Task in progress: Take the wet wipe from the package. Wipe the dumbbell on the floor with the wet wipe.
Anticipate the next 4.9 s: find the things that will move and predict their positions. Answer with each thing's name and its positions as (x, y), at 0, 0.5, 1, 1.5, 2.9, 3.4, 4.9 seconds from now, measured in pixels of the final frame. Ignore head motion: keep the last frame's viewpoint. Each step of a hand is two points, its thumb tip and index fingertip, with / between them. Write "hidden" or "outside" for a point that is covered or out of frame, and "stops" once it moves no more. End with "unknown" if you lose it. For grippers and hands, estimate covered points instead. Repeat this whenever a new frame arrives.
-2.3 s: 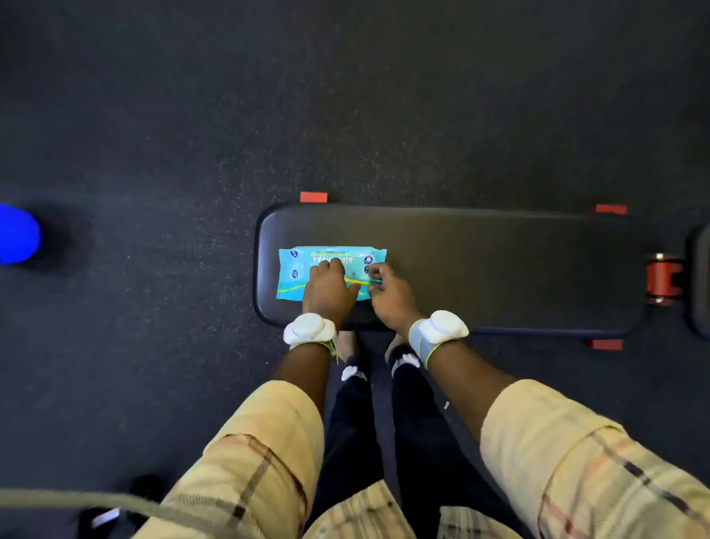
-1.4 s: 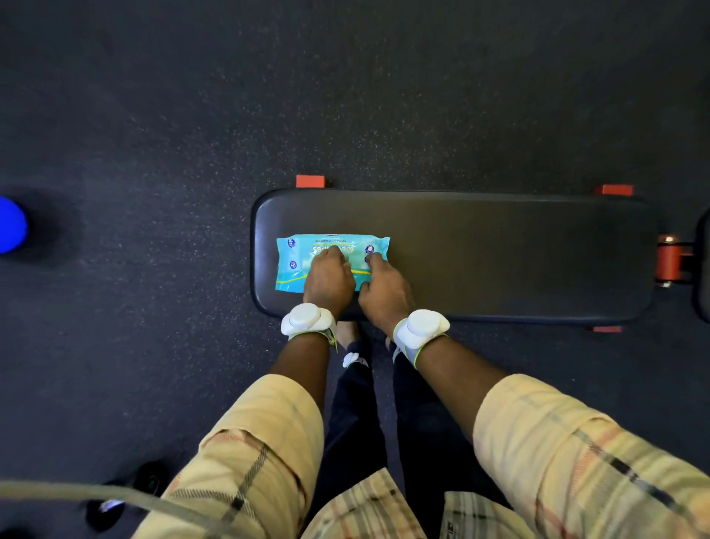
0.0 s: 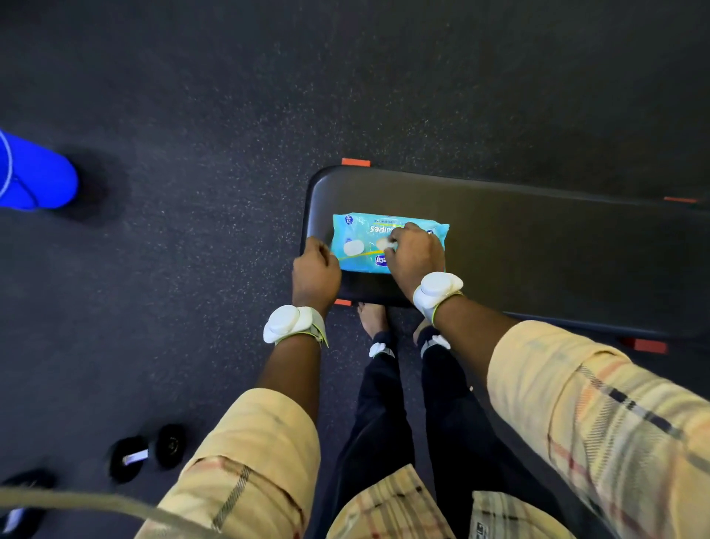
turquoise wet wipe package: (388, 243) (388, 243) (387, 246) (391, 247) (441, 502) hidden hidden
white wet wipe: hidden hidden (427, 233) (428, 211) outside outside outside
left hand: (326, 255)/(325, 255) (333, 249)/(333, 252) (385, 242)/(382, 247) (416, 200)/(414, 203) outside outside outside
right hand: (393, 247)/(392, 244) (390, 248)/(400, 249) (446, 231)/(455, 237) (443, 219)/(453, 218) outside outside outside

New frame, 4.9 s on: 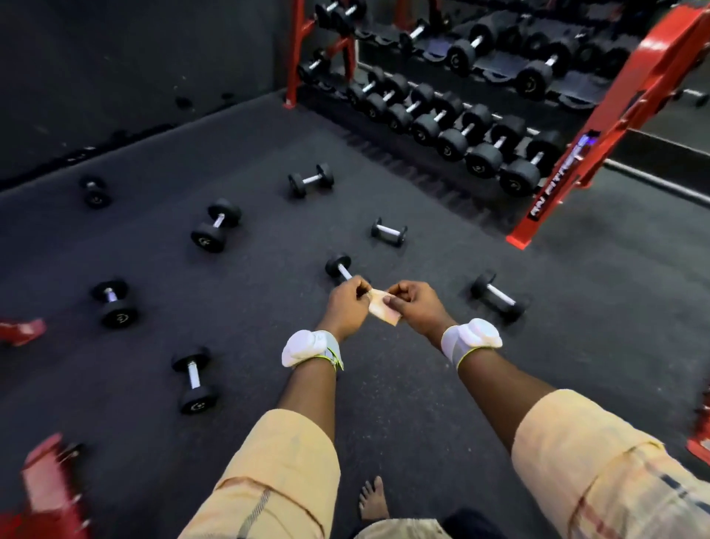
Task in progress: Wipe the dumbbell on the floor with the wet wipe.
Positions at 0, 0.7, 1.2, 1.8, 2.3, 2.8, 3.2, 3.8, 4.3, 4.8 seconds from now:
white wet wipe: (383, 307) (298, 322) (292, 353) (306, 382) hidden hidden hidden hidden hidden (306, 404)
left hand: (364, 298)/(370, 295) (284, 330)/(288, 322) (280, 366)/(283, 357) (306, 405)/(293, 405) (317, 415)/(283, 405) stops
right hand: (386, 300)/(384, 301) (297, 322)/(299, 320) (291, 349)/(291, 351) (309, 380)/(303, 381) (304, 400)/(302, 403) (306, 406)/(303, 407) (306, 406)/(304, 407) (307, 408)/(303, 408) (310, 409)/(302, 408) (315, 410)/(301, 405)

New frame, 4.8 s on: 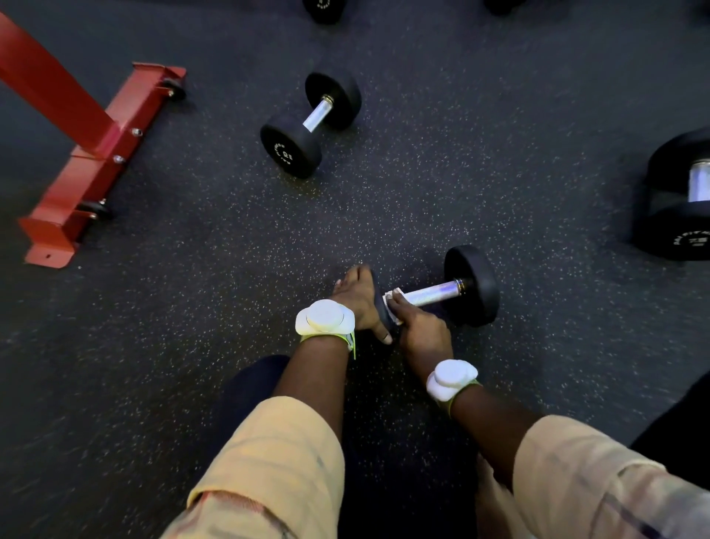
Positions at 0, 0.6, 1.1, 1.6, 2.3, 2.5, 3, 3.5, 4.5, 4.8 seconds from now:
white wet wipe: (393, 303) (394, 309) (399, 318) (401, 320) (411, 282) (391, 303) (400, 300) (418, 295) (438, 285) (439, 283)
right hand: (396, 328)/(385, 294) (398, 332)/(383, 299) (403, 319)/(393, 326) (392, 325)/(385, 330) (417, 292)/(409, 276) (399, 314)/(389, 295) (411, 305)/(402, 291) (428, 299)/(417, 291) (443, 293)/(438, 287) (453, 295)/(449, 284)

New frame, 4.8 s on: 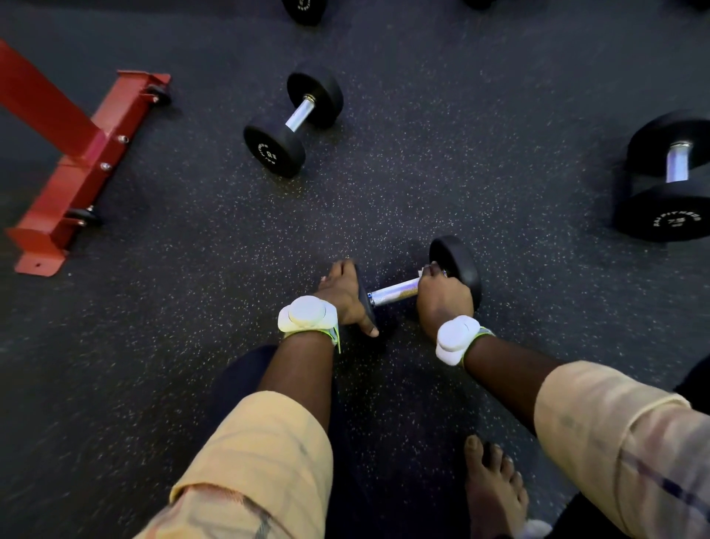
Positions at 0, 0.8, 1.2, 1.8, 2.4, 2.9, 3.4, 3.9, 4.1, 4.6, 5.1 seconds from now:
white wet wipe: (423, 273) hidden hidden (403, 284) (425, 309) (402, 301) (424, 292) (445, 284) (437, 289) (417, 301) (384, 304)
right hand: (436, 284)/(433, 274) (430, 278)/(428, 282) (407, 282)/(406, 279) (411, 298)/(408, 275) (420, 320)/(421, 306) (399, 304)/(390, 308) (449, 288)/(461, 298) (443, 284)/(433, 292) (433, 286)/(427, 298) (412, 306)/(406, 291) (381, 318)/(377, 304)

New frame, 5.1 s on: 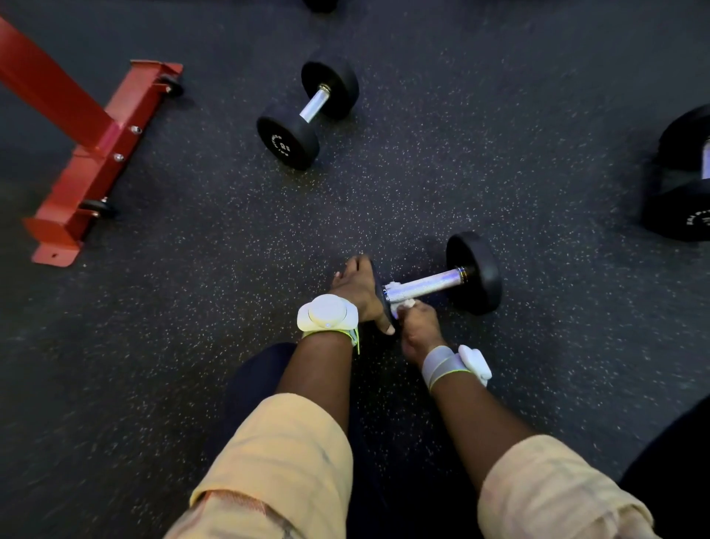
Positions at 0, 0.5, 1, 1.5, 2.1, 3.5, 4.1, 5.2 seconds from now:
white wet wipe: (399, 302) (404, 311) (388, 294) (385, 287) (388, 286) hidden hidden hidden
right hand: (396, 317)/(392, 302) (402, 323)/(396, 319) (389, 306)/(385, 291) (391, 313)/(380, 281) (399, 312)/(389, 280) unknown

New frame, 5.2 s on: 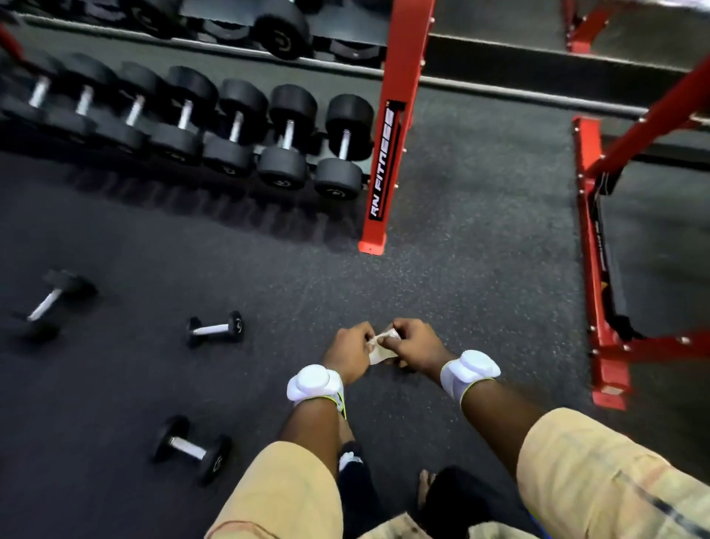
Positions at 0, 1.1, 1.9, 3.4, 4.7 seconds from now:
left hand: (365, 349)/(372, 347) (362, 356)/(368, 324) stops
right hand: (380, 343)/(386, 348) (382, 340)/(379, 335) (379, 340)/(377, 336) (373, 345)/(372, 344) (379, 348)/(377, 347)

